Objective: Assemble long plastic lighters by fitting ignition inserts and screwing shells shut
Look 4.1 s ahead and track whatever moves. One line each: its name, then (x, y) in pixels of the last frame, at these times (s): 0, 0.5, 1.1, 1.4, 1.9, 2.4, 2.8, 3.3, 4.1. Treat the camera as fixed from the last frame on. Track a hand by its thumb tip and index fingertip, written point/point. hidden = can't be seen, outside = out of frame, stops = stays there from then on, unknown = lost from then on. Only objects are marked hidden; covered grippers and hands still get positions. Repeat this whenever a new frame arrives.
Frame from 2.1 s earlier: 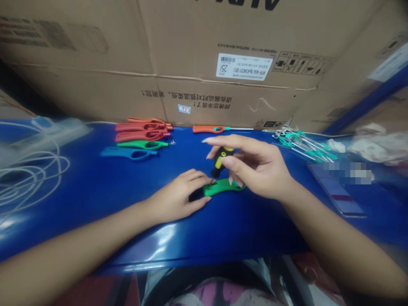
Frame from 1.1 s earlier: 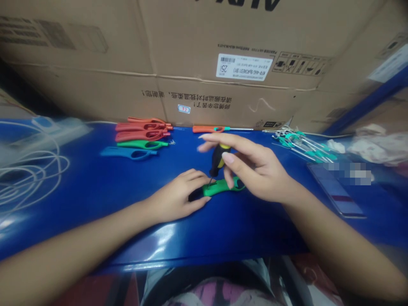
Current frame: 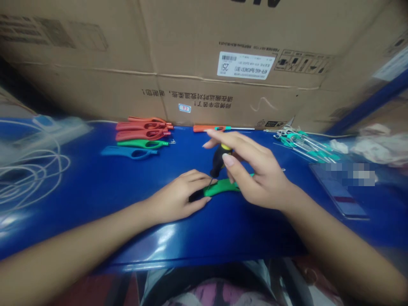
right hand: (226, 160)/(205, 139) (216, 166)/(205, 143) (224, 163)/(201, 147) (225, 162)/(201, 139) (216, 172)/(206, 156) (224, 159)/(210, 145) (225, 162)/(205, 144) (224, 163)/(202, 151) (217, 164)/(205, 143)

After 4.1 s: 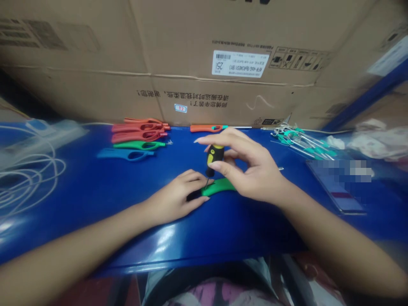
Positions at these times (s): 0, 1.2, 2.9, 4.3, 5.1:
green long lighter: (222, 184) (225, 188) hidden (216, 133) (218, 134)
right hand: (212, 164)/(199, 143) (218, 160)/(209, 146) (286, 154)/(284, 147) (264, 157)/(257, 148) (272, 151)/(275, 145)

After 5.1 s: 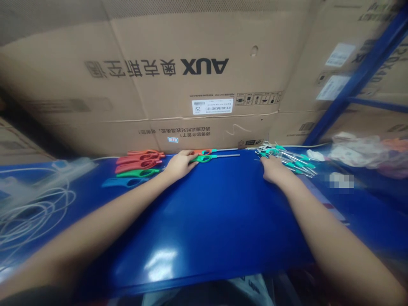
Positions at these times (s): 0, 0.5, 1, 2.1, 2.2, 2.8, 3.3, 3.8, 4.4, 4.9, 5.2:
red lighter shell half: hidden hidden hidden (149, 158) (161, 162) (201, 193) (201, 192) (203, 211) (201, 207) stops
red lighter shell half: hidden hidden hidden (149, 160) (161, 164) (197, 195) (197, 187) (196, 190) (196, 190) (197, 188) (186, 185)
left hand: (197, 162)/(197, 155) (197, 165)/(196, 159) (148, 165)/(144, 167) (151, 164)/(148, 168) (162, 170)/(160, 173) (197, 203)/(198, 186) (191, 197)/(193, 184) (195, 199)/(195, 187) (190, 203)/(199, 197) (196, 212)/(200, 201) (194, 211)/(199, 201)
right hand: (256, 169)/(258, 163) (256, 169)/(253, 159) (230, 184)/(223, 180) (270, 171)/(265, 163) (263, 168)/(260, 160) (217, 200)/(216, 201) (218, 183)/(222, 186) (218, 201)/(228, 201) (214, 198)/(212, 198) (260, 158)/(259, 157) (282, 166)/(279, 162)

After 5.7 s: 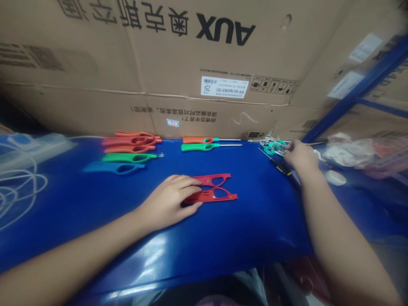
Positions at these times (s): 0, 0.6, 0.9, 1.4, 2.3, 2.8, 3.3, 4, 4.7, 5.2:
red lighter shell half: (208, 196) (199, 193) (198, 192) (198, 191) (193, 190) (195, 188) (195, 188) (199, 191) (197, 190) (196, 189)
red lighter shell half: (206, 180) (206, 180) (206, 180) (206, 180) (197, 175) stops
ignition insert with metal tube and wires: (285, 150) (239, 157) (225, 177) (225, 179) (218, 190) (214, 193) (210, 196) (222, 173) (221, 186) (221, 187)
left hand: (200, 203)/(204, 194) (188, 198)/(193, 194) (195, 194)/(193, 183) (191, 188)/(195, 183) (202, 195)/(209, 186) (202, 196)/(209, 191) (205, 200)/(209, 196) (191, 188)/(195, 182) (196, 189)/(197, 182) (192, 188)/(199, 186)
right hand: (286, 154)/(285, 150) (238, 158)/(237, 158) (223, 179)/(221, 180) (221, 183)/(221, 183) (216, 195)/(211, 195) (214, 197)/(211, 197) (213, 199)/(209, 199) (224, 175)/(221, 178) (222, 189)/(217, 191) (224, 189)/(220, 191)

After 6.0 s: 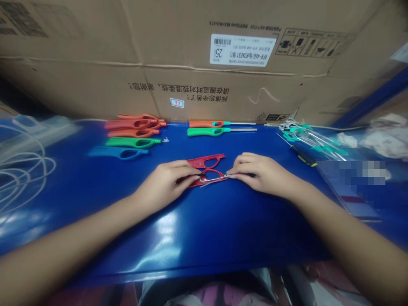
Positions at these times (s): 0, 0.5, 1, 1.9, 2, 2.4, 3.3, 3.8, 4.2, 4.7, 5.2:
red lighter shell half: (202, 178) (202, 177) (200, 178) (200, 181) (200, 181) (201, 184) (204, 189) (205, 190) (208, 189) (208, 187) (209, 182)
ignition insert with metal tube and wires: (229, 176) (230, 180) (229, 182) (224, 184) (225, 184) (222, 185) (221, 191) (220, 191) (225, 190) (220, 191) (221, 187)
left hand: (198, 177)/(204, 175) (201, 177)/(206, 175) (196, 176)/(203, 175) (196, 180)/(202, 181) (196, 179)/(201, 180) (201, 181)/(204, 178) (203, 186)/(210, 180) (205, 186)/(210, 182) (204, 195)/(212, 186) (205, 194)/(208, 187) (203, 193)/(210, 190)
right hand: (232, 176)/(227, 177) (231, 181)/(232, 184) (228, 187)/(228, 185) (229, 188)/(234, 193) (228, 187)/(234, 193) (222, 179)/(216, 174) (216, 185)/(215, 186) (214, 186)/(213, 187) (225, 185)/(220, 185) (223, 199)/(220, 196) (225, 200)/(222, 197)

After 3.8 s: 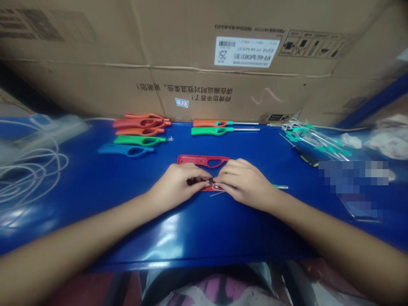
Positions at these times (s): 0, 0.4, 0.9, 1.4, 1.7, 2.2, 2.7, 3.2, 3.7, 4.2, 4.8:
red lighter shell half: (208, 187) (211, 185) (211, 184) (212, 179) stops
left hand: (208, 182)/(213, 180) (208, 191)/(215, 182) (208, 190)/(211, 184) (206, 189)/(213, 187) (206, 189)/(216, 186) stops
right hand: (217, 183)/(215, 184) (227, 182)/(223, 182) (226, 196)/(223, 193) (228, 196)/(225, 194) (228, 194)/(228, 194) (223, 185)/(223, 184) (227, 184)/(222, 183) (227, 182)/(223, 187) (229, 185)/(227, 188) stops

